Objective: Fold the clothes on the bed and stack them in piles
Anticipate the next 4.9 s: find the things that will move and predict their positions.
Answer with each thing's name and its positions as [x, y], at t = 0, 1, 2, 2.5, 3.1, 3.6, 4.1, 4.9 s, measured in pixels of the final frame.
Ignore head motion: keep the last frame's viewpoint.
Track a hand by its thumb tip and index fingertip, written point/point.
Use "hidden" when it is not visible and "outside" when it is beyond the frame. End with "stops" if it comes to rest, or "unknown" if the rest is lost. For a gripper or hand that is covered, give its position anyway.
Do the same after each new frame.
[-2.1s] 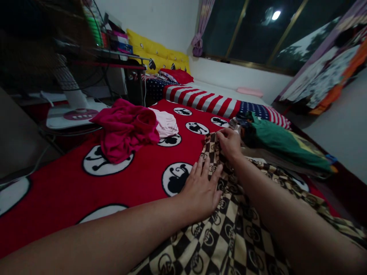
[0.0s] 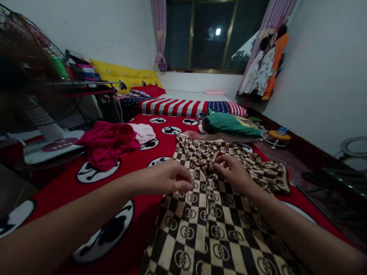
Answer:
beige-black checkered and red shirt: [210, 205] [216, 196] [201, 208] [200, 211] [201, 206] [198, 192] [199, 197] [200, 212]
left hand: [192, 190]/[193, 194] [200, 168]/[201, 159] [199, 158]/[198, 150] [196, 163]/[194, 156] [192, 156]/[187, 143] [185, 158]/[194, 152] [182, 157]/[185, 151] [154, 247]/[187, 243]
right hand: [214, 164]/[215, 165] [266, 171]/[275, 171] [259, 225]/[253, 201] [295, 247]/[292, 243] [250, 209]/[245, 205] [216, 141]/[218, 145] [216, 149]/[218, 142] [236, 248]/[214, 233]

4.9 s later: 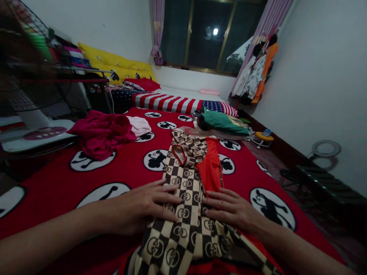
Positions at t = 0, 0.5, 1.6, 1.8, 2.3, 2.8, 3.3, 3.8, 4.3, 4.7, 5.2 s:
beige-black checkered and red shirt: [194, 195] [196, 159] [195, 176] [194, 176] [195, 171] [193, 174] [194, 168] [194, 173] [194, 173] [193, 171] [196, 169]
left hand: [152, 224]/[183, 219] [184, 150]/[184, 156] [179, 147]/[176, 146] [177, 145]/[174, 145] [178, 148]/[177, 147] [177, 142]/[175, 142] [179, 137]/[184, 135] [182, 146]/[175, 137] [181, 144]/[176, 137] [181, 156]/[184, 149] [174, 182]/[180, 189]

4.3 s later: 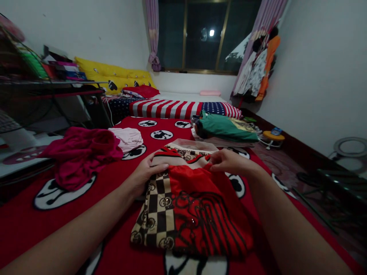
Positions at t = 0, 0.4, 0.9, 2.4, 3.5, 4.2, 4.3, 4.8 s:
beige-black checkered and red shirt: [190, 202] [188, 204] [191, 205] [186, 210] [192, 185] [192, 184] [193, 181] [193, 178]
left hand: [171, 166]/[167, 152] [170, 184]/[176, 171] [158, 228]/[165, 244] [158, 200]/[166, 192] [181, 149]/[177, 137] [169, 168]/[160, 169] [161, 191]/[153, 189] [144, 207]/[143, 205]
right hand: [211, 170]/[214, 171] [204, 172]/[207, 174] [214, 206]/[206, 187] [210, 220]/[198, 195] [213, 152]/[215, 145] [189, 172]/[188, 170] [180, 201]/[181, 188] [187, 205]/[181, 201]

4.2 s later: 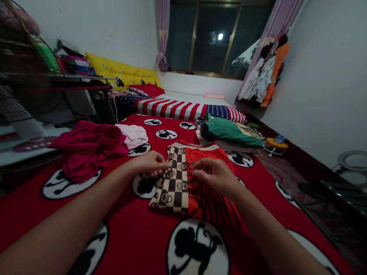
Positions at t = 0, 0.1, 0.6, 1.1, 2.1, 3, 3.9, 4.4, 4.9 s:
beige-black checkered and red shirt: [196, 185] [197, 182] [197, 180] [196, 183] [196, 177] [191, 165] [223, 107] [233, 88] [226, 127]
left hand: [173, 167]/[165, 168] [165, 189]/[157, 187] [148, 204]/[147, 201] [184, 176]/[185, 160] [183, 171]/[184, 156] [175, 157]/[180, 153] [166, 151]/[169, 144] [167, 152]/[170, 148] [168, 152]/[172, 149]
right hand: [194, 173]/[193, 171] [184, 201]/[185, 188] [190, 206]/[185, 201] [198, 170]/[198, 165] [212, 164]/[211, 156] [197, 210]/[184, 186] unknown

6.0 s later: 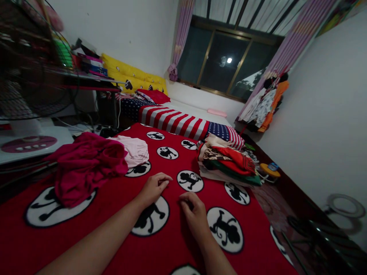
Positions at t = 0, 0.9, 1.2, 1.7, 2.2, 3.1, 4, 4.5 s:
beige-black checkered and red shirt: [227, 157] [232, 156] [232, 156] [230, 155] [236, 156] [233, 157] [231, 157] [227, 157]
left hand: [169, 181]/[173, 181] [214, 159]/[215, 156] [203, 161]/[211, 153] [207, 144]/[206, 146] [217, 145]/[218, 145] [216, 145]/[218, 146] [218, 168]/[220, 154] [191, 185]/[198, 169]
right hand: [184, 202]/[179, 201] [193, 189]/[189, 186] [191, 190]/[186, 187] [187, 192]/[183, 191] [185, 194]/[182, 193] [184, 198]/[181, 196] stops

